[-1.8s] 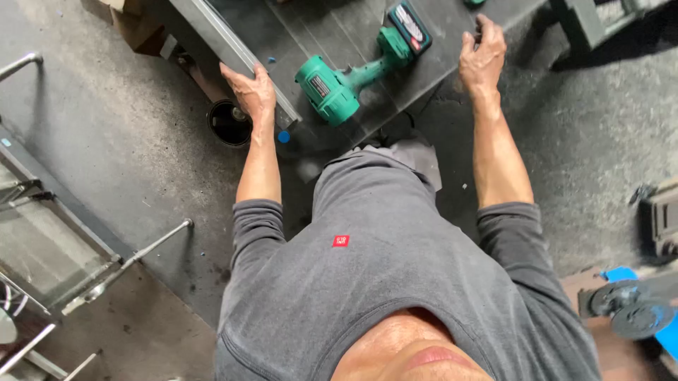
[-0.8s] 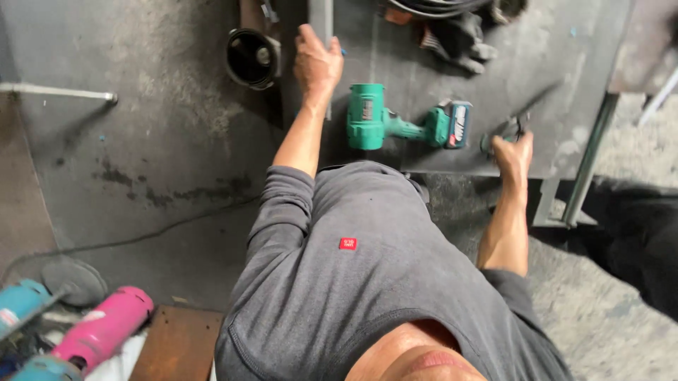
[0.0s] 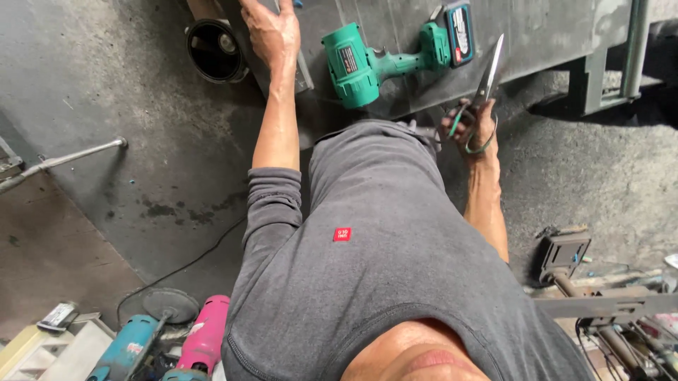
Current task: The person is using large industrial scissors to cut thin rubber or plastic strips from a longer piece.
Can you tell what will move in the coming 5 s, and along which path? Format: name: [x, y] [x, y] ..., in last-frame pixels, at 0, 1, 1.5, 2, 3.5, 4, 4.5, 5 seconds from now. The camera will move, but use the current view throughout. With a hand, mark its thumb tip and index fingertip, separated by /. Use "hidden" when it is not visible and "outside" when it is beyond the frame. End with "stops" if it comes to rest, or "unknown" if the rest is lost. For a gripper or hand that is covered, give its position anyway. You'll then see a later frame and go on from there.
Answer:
large green-handled scissors: [480, 101] [458, 56] [348, 44] [346, 52] [299, 54] [317, 51] [311, 62] [333, 49]
left hand: outside [328, 48]/[310, 14] [321, 38]/[321, 26] [337, 60]/[333, 44] [238, 59]/[308, 39] [238, 55]/[310, 38] [240, 54]/[311, 38] [239, 56]/[303, 36]
right hand: [491, 101]/[462, 103] [445, 66]/[444, 68] [350, 57]/[345, 65] [345, 72]/[342, 66] [311, 65]/[291, 74] [328, 52]/[314, 65] [325, 65]/[305, 83] [340, 77]/[324, 64]

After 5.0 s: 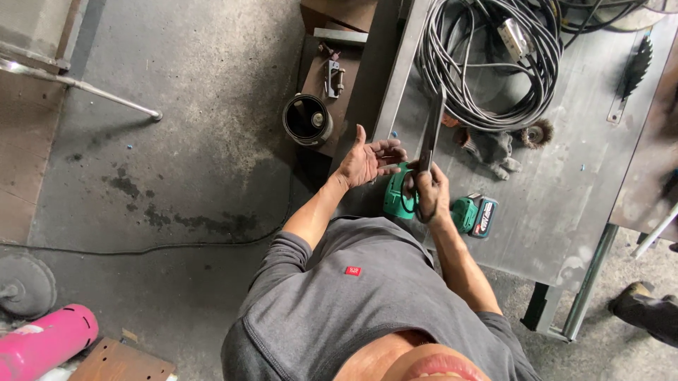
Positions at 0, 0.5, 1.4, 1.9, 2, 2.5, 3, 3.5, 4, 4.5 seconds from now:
large green-handled scissors: [426, 157] [462, 157] [459, 171] [456, 184] [459, 182] [459, 176] [465, 184] [461, 183] [446, 178] [430, 176]
left hand: [356, 126]/[399, 143] [355, 126]/[396, 141] [356, 127]/[396, 141] [361, 128]/[396, 139] [362, 129]/[396, 139] [366, 128]/[397, 138] [372, 131]/[396, 138] [377, 133]/[398, 140] [409, 169]/[422, 149] [425, 175]/[438, 171]
right hand: [420, 173]/[409, 163] [445, 177]/[437, 156] [442, 214]/[455, 157] [435, 203]/[445, 189] [440, 195]/[442, 189] [449, 187]/[441, 180] [448, 201]/[453, 178] [451, 198]/[445, 188] [437, 190]/[433, 185] [420, 193]/[420, 188]

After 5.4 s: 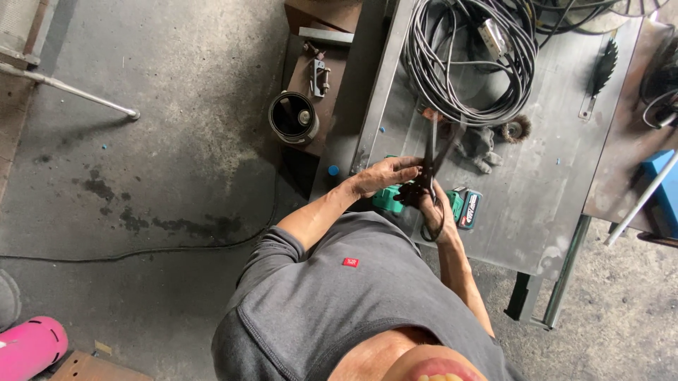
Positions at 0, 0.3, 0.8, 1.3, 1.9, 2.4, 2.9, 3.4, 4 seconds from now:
large green-handled scissors: [427, 176] [424, 175] [421, 178] [426, 177] [410, 182] [411, 181] [412, 178] [417, 178] [413, 172]
right hand: [417, 189]/[415, 176] [417, 193]/[413, 177] [411, 190]/[409, 187] [413, 198]/[415, 180] [394, 203]/[412, 174] [404, 209]/[407, 179] [401, 208]/[404, 185] [411, 212]/[402, 183] [411, 194]/[407, 173]

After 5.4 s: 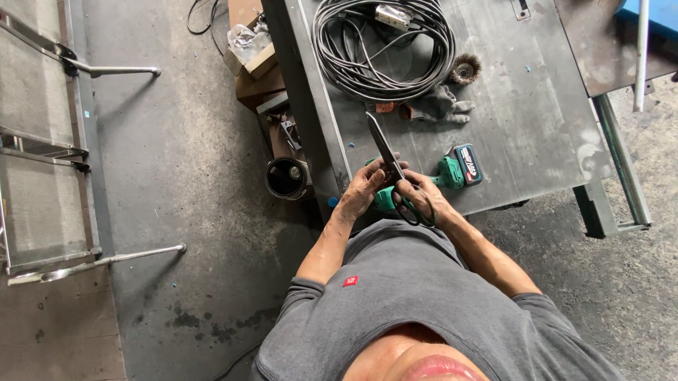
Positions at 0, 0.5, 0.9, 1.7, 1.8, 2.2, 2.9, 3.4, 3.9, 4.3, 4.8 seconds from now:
large green-handled scissors: [395, 170] [396, 170] [399, 180] [395, 171] [396, 168] [396, 163] [397, 171] [393, 175] [382, 176] [387, 180] [397, 182]
left hand: [379, 173]/[397, 156] [382, 177]/[400, 167] [372, 169]/[377, 161] [384, 171]/[381, 164] [374, 160]/[372, 154] [371, 149]/[359, 141] [368, 150]/[363, 147] [390, 173]/[397, 172] [378, 172]/[391, 175] [383, 178]/[395, 179] [396, 187]/[405, 178]
right hand: [396, 186]/[390, 186] [397, 191]/[391, 185] [396, 197]/[387, 180] [391, 191]/[386, 170] [391, 195]/[387, 171] [388, 183]/[387, 170] [386, 196]/[386, 170] [386, 203]/[386, 181] [395, 198]/[382, 194] [417, 208]/[383, 194] [429, 203]/[404, 189]

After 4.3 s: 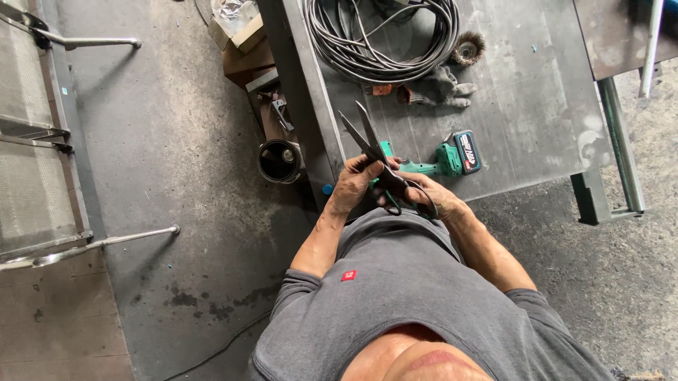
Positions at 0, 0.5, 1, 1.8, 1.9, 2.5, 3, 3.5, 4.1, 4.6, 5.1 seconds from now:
left hand: [378, 165]/[391, 165] [393, 174]/[402, 164] [384, 170]/[393, 166] [381, 164]/[391, 164] [382, 165]/[391, 164] [389, 173]/[399, 168] [388, 170]/[397, 166] [384, 166]/[393, 160] [385, 165]/[394, 159] [383, 161]/[391, 157] [378, 157]/[387, 156]
right hand: [414, 196]/[379, 180] [426, 190]/[401, 173] [415, 186]/[391, 185] [421, 176]/[386, 173] [423, 179]/[384, 179] [417, 196]/[385, 184] [419, 192]/[383, 178] [414, 186]/[382, 179] [406, 185]/[384, 175] [399, 162]/[387, 187] [406, 173]/[381, 176]

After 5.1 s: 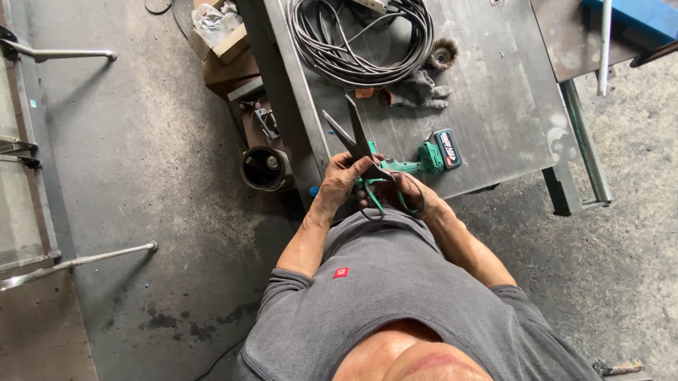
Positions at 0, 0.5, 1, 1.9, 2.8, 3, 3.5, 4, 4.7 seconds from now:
large green-handled scissors: [369, 163] [368, 163] [363, 166] [376, 174] [373, 170] [376, 167] [379, 169] [387, 158] [384, 158]
left hand: [367, 162]/[375, 160] [370, 163]/[378, 165] [373, 163]/[378, 168] [378, 180]/[388, 160] [372, 175]/[380, 152] [372, 174]/[381, 152] [373, 172]/[383, 153] [384, 165]/[392, 153] [378, 161]/[390, 155]
right hand: [395, 176]/[370, 180] [405, 183]/[373, 178] [399, 190]/[369, 174] [401, 196]/[376, 167] [393, 194]/[379, 171] [395, 192]/[379, 164] [398, 189]/[379, 171] [416, 185]/[388, 163] [413, 178]/[385, 176]

